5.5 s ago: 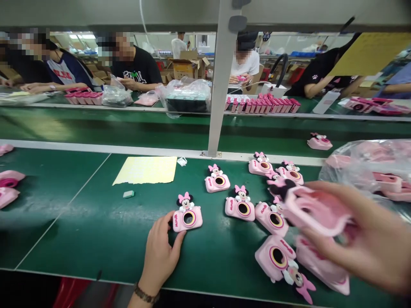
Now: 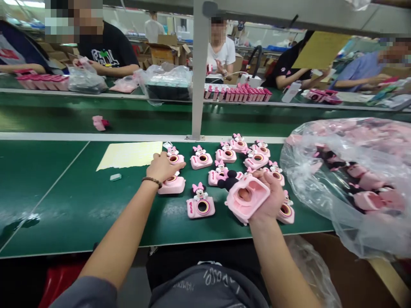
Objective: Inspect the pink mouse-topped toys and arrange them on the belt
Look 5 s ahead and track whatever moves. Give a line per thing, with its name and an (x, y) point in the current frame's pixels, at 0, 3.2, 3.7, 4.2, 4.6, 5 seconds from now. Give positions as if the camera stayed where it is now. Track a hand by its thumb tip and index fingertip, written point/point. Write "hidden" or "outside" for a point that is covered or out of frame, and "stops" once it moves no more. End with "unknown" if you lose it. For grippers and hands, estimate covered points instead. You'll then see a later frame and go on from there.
pink mouse-topped camera case: (172, 184) (172, 184) (172, 184) (174, 191) (173, 190) (136, 191)
pink mouse-topped camera case: (247, 197) (222, 198) stops

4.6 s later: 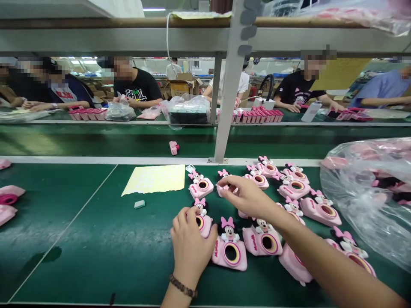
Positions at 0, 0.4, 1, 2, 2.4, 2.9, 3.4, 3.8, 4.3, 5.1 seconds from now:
pink mouse-topped camera case: (202, 222) (164, 226) (172, 236) (207, 244) (207, 250) (206, 247) (205, 256) (199, 258) (194, 256) (214, 259)
small pink toy camera: (174, 148) (174, 148) (181, 145) (256, 274) (251, 275) (246, 265) (238, 277) (232, 276) (230, 271) (242, 272)
left hand: (208, 224)/(200, 214) (146, 220)/(158, 208) (153, 220)/(164, 208) (204, 235)/(214, 219) (201, 237)/(212, 221) (203, 242)/(204, 222) (192, 243)/(205, 225) (187, 240)/(198, 225) (190, 239)/(200, 227) outside/(209, 228)
right hand: (223, 189)/(218, 187) (181, 154)/(184, 151) (180, 150)/(183, 150) (285, 300)/(257, 284) outside/(254, 270) (255, 285)/(242, 245) (246, 304)/(240, 254) outside/(229, 254) (243, 306)/(230, 248) (247, 301)/(248, 253)

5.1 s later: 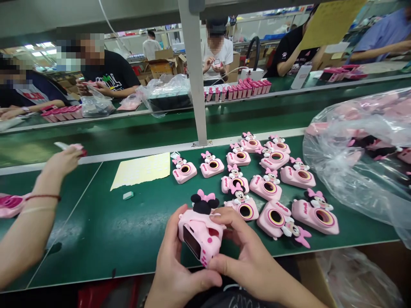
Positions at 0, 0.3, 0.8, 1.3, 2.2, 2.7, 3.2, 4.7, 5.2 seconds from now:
pink mouse-topped camera case: (202, 231) (203, 229) (203, 224) (206, 217) (244, 229) (242, 114) (234, 129) (261, 126) (261, 126)
pink mouse-topped camera case: (184, 171) (184, 171) (184, 171) (184, 171) (184, 171) (184, 171) (184, 171) (192, 214) (187, 211)
small pink toy camera: (198, 240) (199, 237) (199, 231) (205, 224) (244, 234) (240, 117) (233, 131) (261, 127) (261, 127)
small pink toy camera: hidden (118, 136) (118, 136) (118, 136) (118, 136) (118, 136) (118, 136) (118, 136) (133, 133)
left hand: (217, 275)/(183, 208) (213, 256)/(185, 211) (213, 245)/(192, 210) (213, 234)/(203, 204) (251, 250)/(231, 203) (211, 235)/(200, 208) (219, 241)/(205, 210) (186, 225)/(173, 203) unknown
right hand: (208, 261)/(210, 224) (217, 255)/(219, 236) (215, 247)/(216, 225) (220, 223)/(217, 211) (281, 214)/(225, 213) (232, 107)/(236, 114) (219, 125)/(229, 126) (147, 151)/(154, 135) (139, 143)/(142, 135)

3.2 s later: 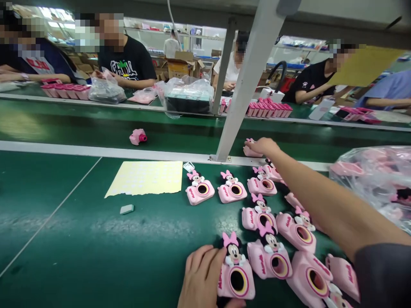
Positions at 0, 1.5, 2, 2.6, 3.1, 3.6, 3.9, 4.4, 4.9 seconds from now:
pink mouse-topped camera case: (253, 149) (286, 153) stops
pink mouse-topped camera case: (200, 190) (204, 250) (199, 246) (194, 242) (199, 259) (202, 252) (201, 263) (201, 253) (209, 246)
small pink toy camera: (253, 151) (286, 154) stops
small pink toy camera: (138, 137) (138, 137) (153, 135) hidden outside outside outside outside (225, 291)
left hand: (243, 303)/(226, 252) (201, 270)/(186, 232) unknown
right hand: (245, 144)/(256, 147) (162, 157)/(172, 139) (152, 145)/(157, 136) (232, 281)/(202, 224) (212, 299)/(187, 254) (214, 275)/(206, 225) (218, 305)/(210, 253) (214, 281)/(215, 240) (218, 263)/(219, 240)

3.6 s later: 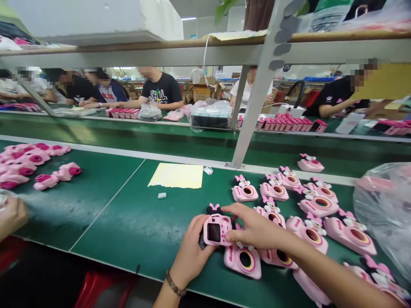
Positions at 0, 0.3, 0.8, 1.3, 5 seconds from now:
pink mouse-topped camera case: (243, 259) (243, 259) (243, 259) (243, 259) (234, 244)
pink mouse-topped camera case: (217, 228) (216, 229) (216, 224) (222, 220) (291, 148)
small pink toy camera: (218, 232) (219, 232) (221, 224) (229, 219) (292, 149)
left hand: (216, 240)/(213, 218) (212, 240)/(210, 217) (224, 240)/(215, 214) (230, 234)/(221, 210) (232, 253)/(225, 224)
right hand: (224, 236)/(221, 209) (226, 247)/(222, 222) (224, 242)/(227, 218) (228, 232)/(230, 217) (298, 234)/(289, 207)

